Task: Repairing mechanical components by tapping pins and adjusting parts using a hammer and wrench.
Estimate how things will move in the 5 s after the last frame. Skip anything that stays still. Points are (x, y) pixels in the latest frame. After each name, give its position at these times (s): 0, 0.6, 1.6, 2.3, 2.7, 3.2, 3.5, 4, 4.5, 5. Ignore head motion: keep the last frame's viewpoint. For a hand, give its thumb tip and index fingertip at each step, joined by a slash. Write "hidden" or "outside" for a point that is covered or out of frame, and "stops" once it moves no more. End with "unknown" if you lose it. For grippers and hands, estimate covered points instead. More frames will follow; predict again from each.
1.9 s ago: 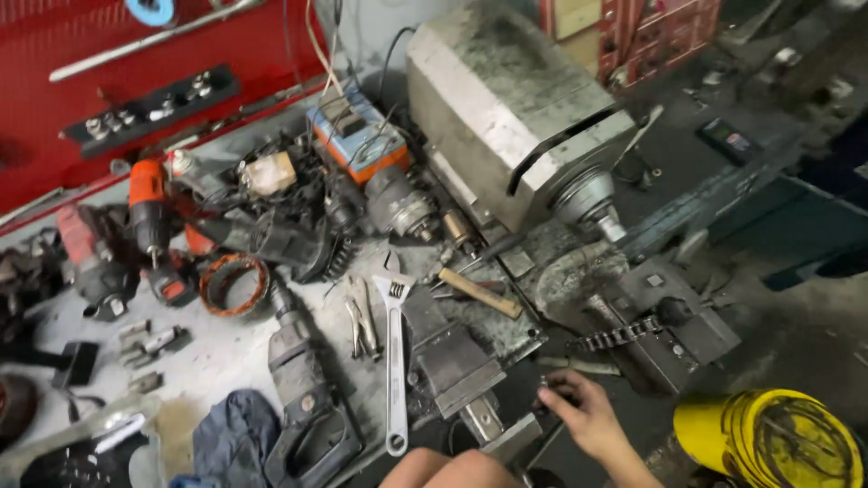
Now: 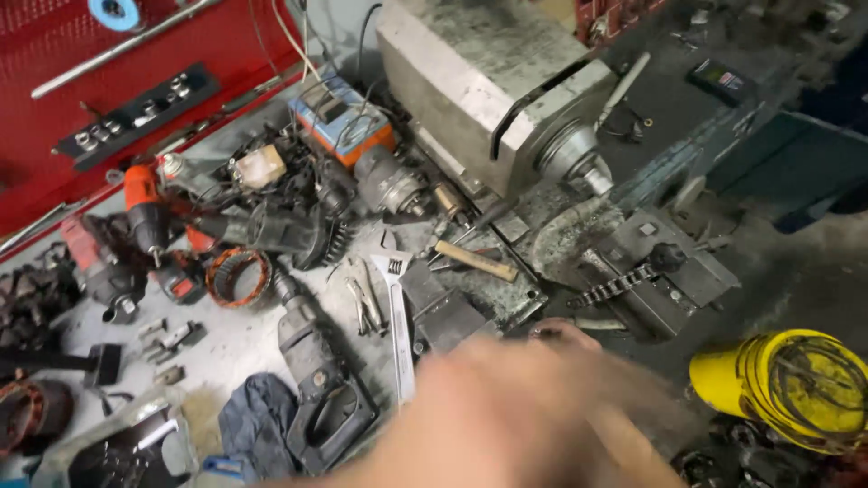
small dark metal part with pin: hidden (523, 376) (477, 362) (467, 375) (481, 371) (480, 371) (477, 367) (481, 370) (473, 383) (474, 392)
left hand: (523, 424)/(543, 384) (472, 413)/(467, 389) (463, 411)/(459, 362) (463, 397)/(461, 367) (488, 390)/(483, 371) (482, 388)/(482, 365) (482, 384)/(475, 359) (484, 392)/(481, 365) (484, 397)/(472, 373) (480, 399)/(477, 381)
right hand: (537, 349)/(536, 330) (518, 380)/(521, 361) (486, 366)/(484, 345) (479, 383)/(477, 365) (492, 382)/(492, 366) (493, 382)/(495, 362) (494, 371)/(488, 356) (493, 382)/(494, 360) (502, 309)/(506, 281) (483, 271)/(488, 261)

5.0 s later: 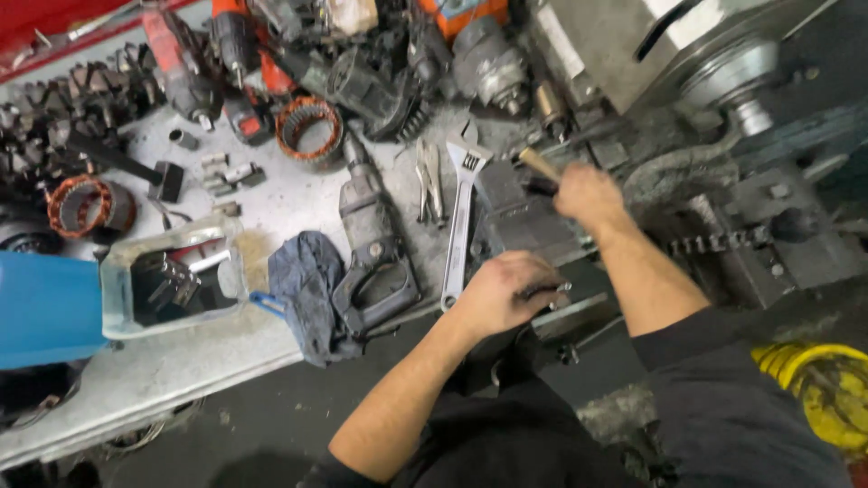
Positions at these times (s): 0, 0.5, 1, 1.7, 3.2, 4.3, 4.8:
wooden-handled ball-peen hammer: (545, 168) (664, 308) (670, 321) (676, 380) (674, 417) (637, 330) (707, 316)
small dark metal part with pin: (551, 289) (569, 277) (578, 274) (561, 276) (560, 284) (572, 277) (574, 274)
left hand: (556, 298)/(558, 279) (574, 294)/(575, 274) (573, 295)/(571, 276) (553, 295)/(562, 276) (559, 300)/(567, 284) (569, 300)/(573, 281) (567, 296)/(576, 279)
right hand: (566, 185)/(573, 177) (642, 345)/(657, 330) (663, 379)/(703, 389) (669, 431)/(671, 446) (676, 459)/(663, 467) (643, 384)/(680, 409) (671, 378)/(715, 403)

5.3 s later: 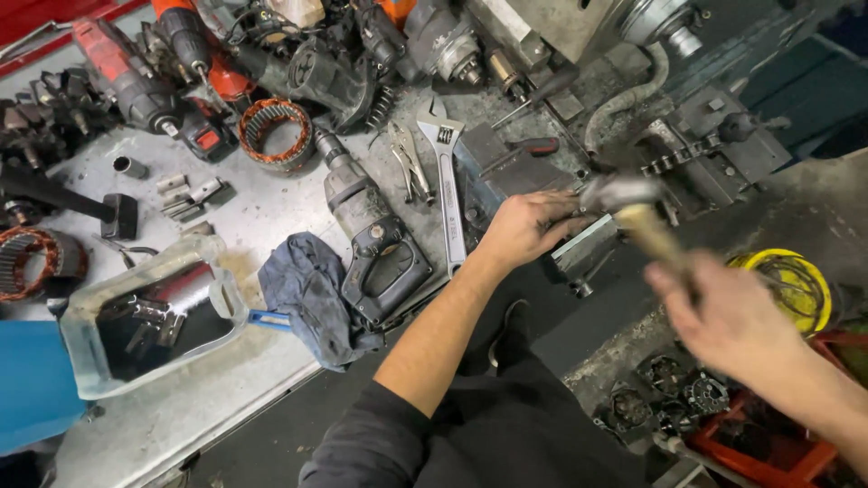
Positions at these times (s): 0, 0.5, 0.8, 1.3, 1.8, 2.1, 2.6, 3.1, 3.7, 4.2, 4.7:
wooden-handled ball-peen hammer: (648, 233) (654, 224) (646, 239) (709, 203) (676, 244) (673, 251) (688, 238) (732, 198) (688, 220) (612, 135) (565, 135)
left hand: (578, 225)/(584, 208) (581, 224)/(583, 205) (580, 224)/(584, 204) (581, 225)/(581, 198) (494, 340)/(498, 330) (479, 355)/(482, 347) (476, 355)/(479, 347) (507, 330)/(509, 321) (510, 334)/(513, 326) (483, 270)/(462, 246) (472, 248)/(446, 230)
right hand: (668, 266)/(697, 273) (673, 263)/(720, 282) (669, 276)/(702, 287) (690, 276)/(714, 278) (676, 315)/(711, 312) (677, 318)/(702, 307) (690, 308)/(698, 293) (707, 296)/(730, 285) (691, 290)/(710, 281) (624, 170)/(653, 156) (585, 161)/(603, 132)

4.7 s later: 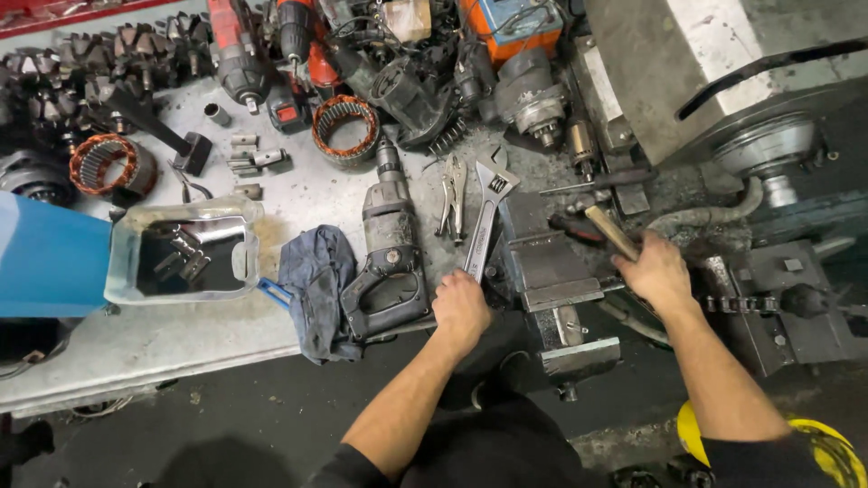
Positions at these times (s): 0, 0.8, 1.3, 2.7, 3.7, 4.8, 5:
wooden-handled ball-peen hammer: (608, 228) (609, 251) stops
large silver adjustable wrench: (484, 225) (450, 271) (488, 389) (640, 487) (701, 380) (680, 365) (679, 364)
left hand: (475, 302)/(456, 275) (411, 419)/(427, 386) (421, 376)/(498, 338) (604, 374)/(616, 370) (613, 338)/(624, 339) (573, 386)/(570, 306) (578, 388)/(580, 316)
right hand: (619, 261)/(650, 238) (535, 284)/(482, 242) (503, 396)/(500, 356) (626, 423)/(626, 431) (640, 349)/(663, 377) (642, 348)/(644, 350) (643, 342)/(650, 349)

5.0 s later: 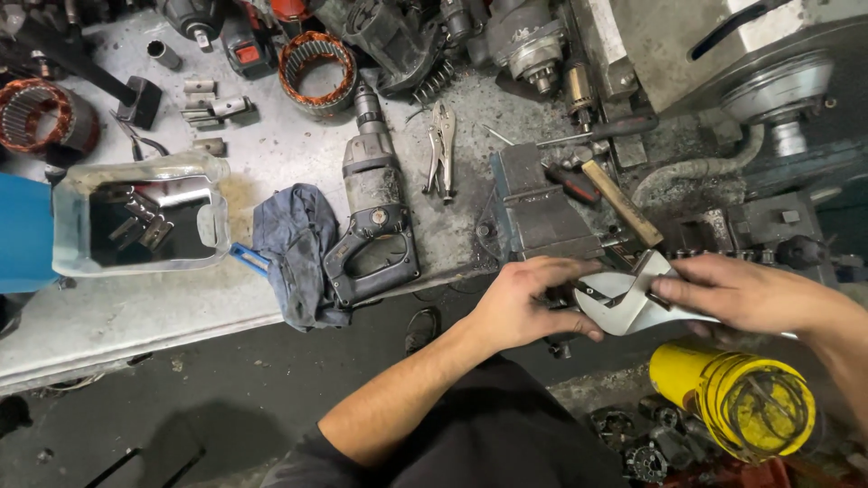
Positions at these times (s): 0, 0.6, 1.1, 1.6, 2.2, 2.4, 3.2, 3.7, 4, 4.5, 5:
large silver adjustable wrench: (689, 312) (694, 319) (711, 373) (661, 406) (631, 413) (624, 418) (587, 436) (561, 433) (623, 456) (629, 435) (637, 433)
left hand: (594, 338)/(597, 267) (592, 338)/(602, 270) (580, 338)/(607, 281) (568, 330)/(619, 284) (610, 250)/(599, 275) (611, 249)/(591, 276) (622, 255)/(607, 293) (617, 246)/(605, 292) (605, 240)/(611, 277) (604, 233)/(609, 272) (601, 228)/(608, 267)
right hand: (651, 291)/(654, 298) (663, 298)/(666, 308) (667, 328)/(671, 348) (649, 341)/(631, 372) (630, 345)/(606, 362) (623, 354)/(601, 360) (597, 361)/(579, 372) (596, 349)/(567, 361) (623, 336)/(598, 370) (624, 339)/(603, 354) (624, 333)/(606, 352)

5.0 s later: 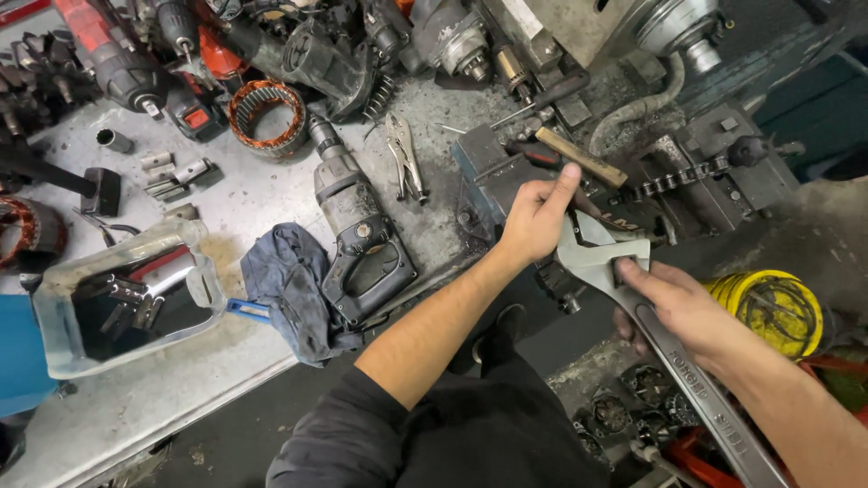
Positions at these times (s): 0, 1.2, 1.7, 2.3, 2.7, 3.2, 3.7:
small dark metal part with pin: (575, 228) (580, 229) (583, 235) (584, 237) stops
right hand: (624, 261)/(614, 285) (632, 264)/(614, 281) (635, 271)/(615, 289) (635, 279)/(617, 289) (639, 280)/(621, 297) (634, 266)/(609, 290) (640, 277)/(617, 296)

